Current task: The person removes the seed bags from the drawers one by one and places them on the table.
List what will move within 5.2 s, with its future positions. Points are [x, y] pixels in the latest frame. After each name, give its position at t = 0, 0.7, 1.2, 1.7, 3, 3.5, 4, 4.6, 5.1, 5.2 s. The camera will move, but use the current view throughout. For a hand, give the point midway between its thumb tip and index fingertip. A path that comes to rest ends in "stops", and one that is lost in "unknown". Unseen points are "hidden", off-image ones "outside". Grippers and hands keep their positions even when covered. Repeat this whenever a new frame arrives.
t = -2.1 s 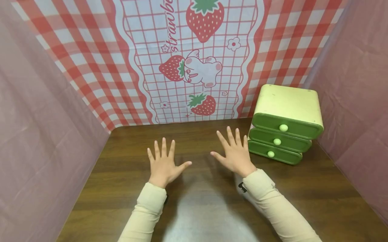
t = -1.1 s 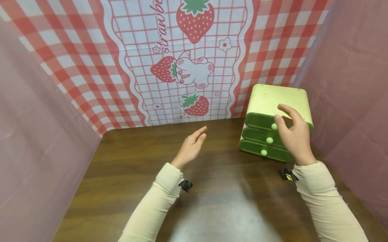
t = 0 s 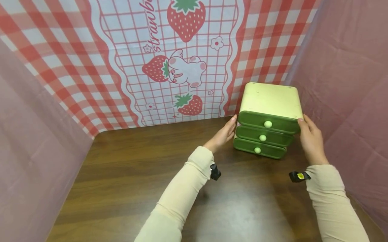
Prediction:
green three-drawer cabinet: [269, 114] [268, 114] [259, 115] [245, 116] [206, 121] [199, 123] stops
green drawer with round knob: [268, 123] [267, 123] [258, 124] [245, 126] [208, 131] [201, 134] stops
left hand: [238, 117] [240, 117] [232, 122] [217, 124] [177, 133] [169, 137] unknown
right hand: [306, 115] [301, 120] [293, 119] [279, 119] [237, 120] [230, 122] [229, 123] [229, 123] [234, 123] [234, 123]

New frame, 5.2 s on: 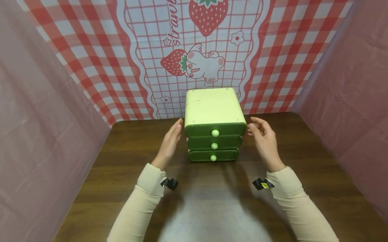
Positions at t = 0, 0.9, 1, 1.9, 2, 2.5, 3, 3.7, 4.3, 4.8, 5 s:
green drawer with round knob: [215, 130] [215, 130] [215, 130] [216, 133] [216, 134] [217, 138] [218, 145] [221, 151] [221, 152] stops
left hand: [184, 121] [191, 114] stops
right hand: [251, 122] [220, 135] [218, 135] [217, 137] [217, 138] [219, 146] [220, 156] [222, 166] [223, 169] [225, 170] [232, 169]

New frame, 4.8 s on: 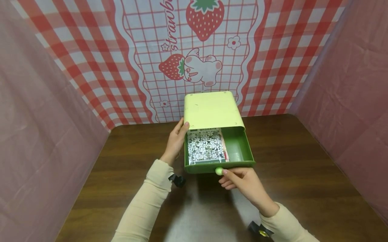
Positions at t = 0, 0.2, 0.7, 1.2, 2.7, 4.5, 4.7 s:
right hand: [224, 172] [231, 172] [250, 154] [236, 135] [214, 144] [220, 144] [220, 144]

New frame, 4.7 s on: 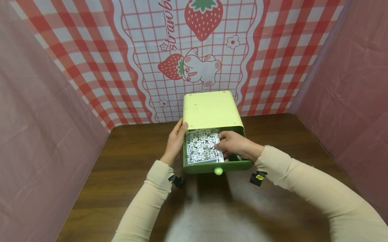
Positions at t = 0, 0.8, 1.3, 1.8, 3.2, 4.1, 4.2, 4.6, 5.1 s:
white flower seed packet: [204, 147] [210, 145] [213, 146] [218, 155] [254, 113] [257, 125] [256, 127] [254, 134] [255, 138]
right hand: [220, 144] [228, 139] [229, 142] [232, 149] [270, 112] [272, 124] [271, 126] [267, 134] [266, 138]

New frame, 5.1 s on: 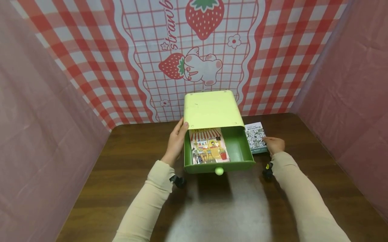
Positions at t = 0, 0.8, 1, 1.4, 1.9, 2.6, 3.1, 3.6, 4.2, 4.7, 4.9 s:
right hand: [267, 138] [262, 144] [262, 144] [262, 145] [263, 141] [260, 112] [232, 127] [220, 142] [217, 141] [218, 136] [219, 135]

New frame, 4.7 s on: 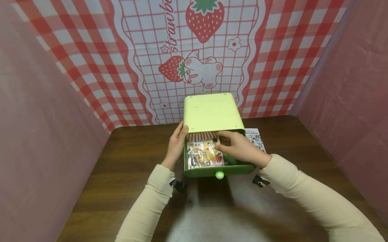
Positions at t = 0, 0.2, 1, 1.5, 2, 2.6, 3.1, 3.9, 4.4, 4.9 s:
pink cartoon shop seed packet: [205, 151] [205, 151] [205, 151] [205, 151] [208, 150] [215, 151] [219, 158] [239, 137] [264, 112] [271, 119]
right hand: [218, 139] [219, 138] [223, 139] [221, 144] [223, 140] [227, 142] [232, 151] [255, 133] [280, 111] unknown

